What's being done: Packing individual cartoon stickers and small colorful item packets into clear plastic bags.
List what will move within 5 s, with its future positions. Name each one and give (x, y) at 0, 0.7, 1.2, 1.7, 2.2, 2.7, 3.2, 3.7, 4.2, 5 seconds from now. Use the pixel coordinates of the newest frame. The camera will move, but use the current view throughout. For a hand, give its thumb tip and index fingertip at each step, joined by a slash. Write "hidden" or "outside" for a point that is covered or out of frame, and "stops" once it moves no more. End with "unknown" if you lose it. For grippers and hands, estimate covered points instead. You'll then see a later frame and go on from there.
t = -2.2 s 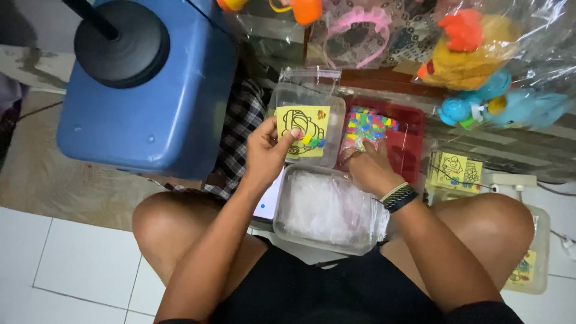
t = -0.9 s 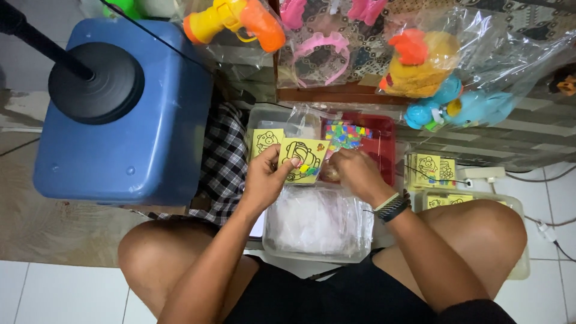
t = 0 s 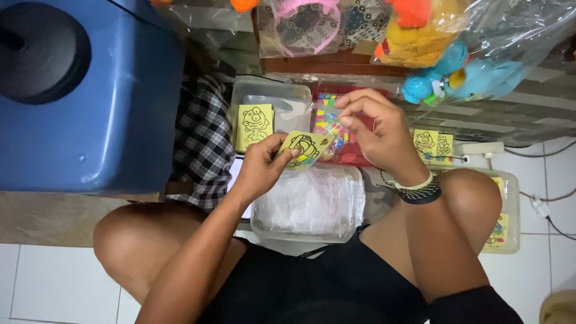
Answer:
yellow vehicle sticker in clear bag with colorful packet: (305, 149) (303, 152) (296, 154) (290, 149) (285, 153) (271, 152) (261, 152) (266, 146) (279, 147) (275, 133)
left hand: (295, 154)/(298, 146) (297, 156)/(300, 147) (297, 156)/(300, 146) (293, 150)/(293, 138) (283, 139)/(268, 100) (280, 135)/(283, 122) (274, 135)/(273, 124) (268, 132)/(271, 129) (272, 133)/(271, 128) (273, 132)/(268, 134)
right hand: (339, 117)/(339, 119) (316, 132)/(316, 132) (315, 134)/(313, 130) (320, 122)/(316, 121) (318, 119)/(313, 124) (309, 122)/(332, 75) (307, 129)/(305, 114) (309, 126)/(309, 121) (308, 127)/(311, 111) (319, 114)/(325, 109)

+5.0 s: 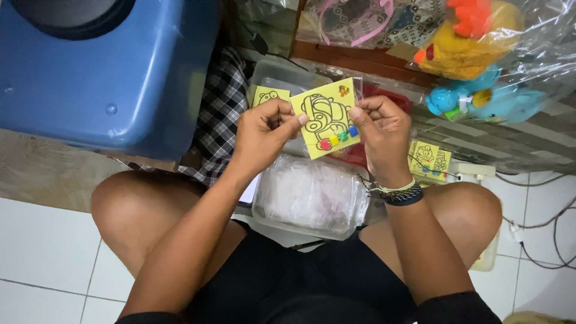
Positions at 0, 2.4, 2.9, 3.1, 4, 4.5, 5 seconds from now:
yellow vehicle sticker in clear bag with colorful packet: (328, 118) (432, 247) hidden hidden hidden hidden hidden
clear plastic bag: hidden hidden hidden hidden (302, 173) (318, 129) (321, 125)
left hand: (303, 120)/(298, 120) (281, 180)/(285, 171) (286, 183)/(295, 170) (289, 181)/(292, 171) (292, 170)/(296, 164) (300, 132)/(300, 118) (302, 143)/(305, 129)
right hand: (351, 109)/(356, 105) (406, 225)/(419, 219) (542, 192)/(544, 191) (510, 135)/(522, 119) (314, 170)/(312, 164) (337, 118)/(336, 111) (337, 111)/(342, 98)

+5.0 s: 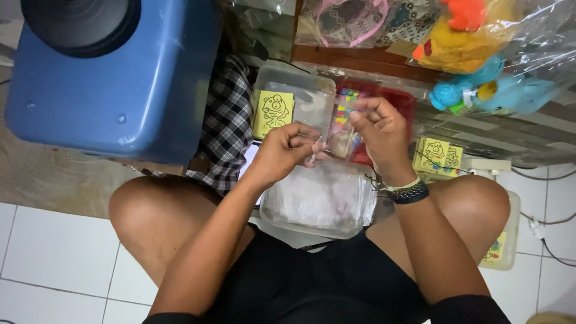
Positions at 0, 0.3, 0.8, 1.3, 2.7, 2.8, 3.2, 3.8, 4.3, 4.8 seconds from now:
yellow fish cartoon sticker: (275, 112) (275, 112) (275, 112) (275, 112) (275, 112) (275, 112) (376, 79) (360, 76) (341, 100) (327, 115)
clear plastic bag: (335, 131) (320, 116) (316, 132) (316, 134) (285, 92) (285, 92) (305, 117) (313, 124) (316, 128) (320, 127)
left hand: (317, 148)/(319, 134) (318, 142)/(314, 124) (313, 137)/(311, 126) (315, 140)/(313, 129) (274, 107)/(273, 95) (276, 108)/(275, 96) (298, 126)/(298, 117) (308, 136)/(309, 127) (314, 141)/(314, 130) (313, 141)/(312, 132)
right hand: (350, 116)/(354, 103) (333, 130)/(334, 125) (338, 131)/(356, 98) (328, 151)/(330, 143) (287, 110)/(287, 98) (294, 101)/(292, 101) (408, 79)/(412, 78) (394, 77)/(396, 71) (368, 85)/(369, 79) (351, 100)/(356, 86)

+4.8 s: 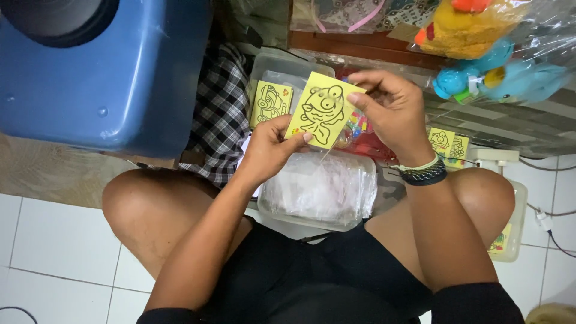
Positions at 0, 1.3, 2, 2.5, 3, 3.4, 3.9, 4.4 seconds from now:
yellow fish cartoon sticker: (324, 110) (296, 134) (290, 112) (293, 109) (285, 113) (287, 120) (322, 134) (325, 136)
clear plastic bag: (317, 121) (301, 117) (290, 92) (292, 89) (297, 95) (307, 99) (335, 123) (333, 129)
small colorful item packet: hidden hidden hidden hidden hidden (372, 103) (384, 76) (352, 112)
left hand: (309, 137)/(309, 127) (298, 123)/(296, 112) (293, 118)/(288, 115) (293, 116)/(288, 113) (293, 120)/(287, 117) (295, 123)/(294, 120) (309, 140)/(309, 135) (309, 144)/(314, 138)
right hand: (348, 94)/(353, 79) (328, 124)/(326, 107) (323, 131)/(324, 125) (338, 107)/(340, 111) (353, 125)/(359, 113) (379, 109)/(374, 107) (396, 80)/(407, 72) (362, 115)/(363, 102)

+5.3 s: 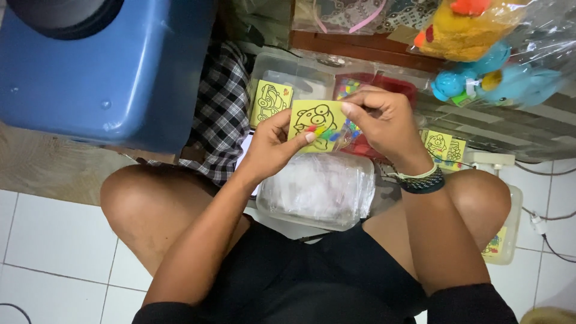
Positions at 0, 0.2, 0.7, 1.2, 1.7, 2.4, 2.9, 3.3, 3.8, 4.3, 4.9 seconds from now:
yellow fish cartoon sticker: (318, 125) (311, 128) (309, 136) (316, 135) (317, 133) (320, 137) (315, 144) (313, 135) (322, 129) (482, 101) (501, 255)
clear plastic bag: (321, 117) (313, 122) (310, 125) (317, 124) (317, 133) (320, 137) (315, 144) (313, 135) (322, 129) (482, 101) (501, 255)
small colorful item packet: (323, 133) (317, 142) (314, 151) (318, 153) (317, 146) (327, 148) (318, 161) (323, 154) (340, 145) (490, 138) (493, 268)
left hand: (315, 137)/(314, 122) (309, 128)/(309, 120) (295, 117)/(303, 119) (309, 123)/(315, 109) (308, 127)/(313, 112) (304, 128)/(306, 121) (302, 131)/(303, 121) (295, 120)/(293, 112) (300, 129)/(298, 115) (290, 168)/(301, 149) (265, 181)/(274, 160)
right hand: (342, 111)/(338, 112) (335, 116)/(332, 115) (335, 106)/(336, 125) (345, 106)/(349, 98) (338, 132)/(336, 116) (341, 131)/(337, 124) (339, 125)/(337, 120) (335, 128)/(337, 124) (345, 121)/(346, 116) (535, 122)/(545, 118) (508, 265)/(510, 261)

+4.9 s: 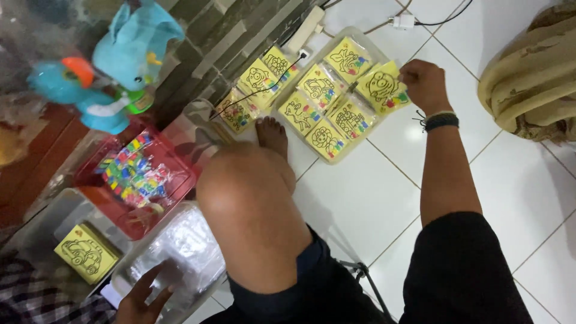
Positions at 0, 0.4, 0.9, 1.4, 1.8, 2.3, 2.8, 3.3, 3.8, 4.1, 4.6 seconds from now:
yellow fish cartoon sticker: (384, 87) (368, 84) (368, 84) (368, 84) (368, 84) (368, 84) (368, 84) hidden hidden hidden hidden
clear plastic bag: (384, 87) (368, 84) (368, 84) (368, 84) (368, 84) (368, 84) (368, 84) hidden hidden hidden hidden
small colorful item packet: (396, 100) (381, 90) (381, 90) (381, 90) (381, 90) (381, 90) hidden hidden hidden hidden hidden
clear plastic bag: hidden hidden hidden hidden (169, 264) (116, 304) outside (83, 309) (70, 317) (55, 317) (65, 320)
left hand: (172, 295)/(163, 270) (175, 300)/(162, 276) (188, 263)/(175, 251) (192, 253)/(188, 241) (185, 267)/(189, 262) (100, 322)/(99, 316) outside (97, 316)/(77, 298) (86, 315)/(72, 305) (72, 323)/outside (80, 316)/(59, 306)
right hand: (403, 80)/(400, 75) (361, 112)/(362, 100) (335, 118)/(342, 103) (162, 106)/(149, 89) (117, 315)/(108, 306) (123, 287)/(118, 283) (75, 293)/(71, 290) (66, 303)/(58, 294) outside/(34, 318) (59, 317)/(68, 309) outside/(61, 317)

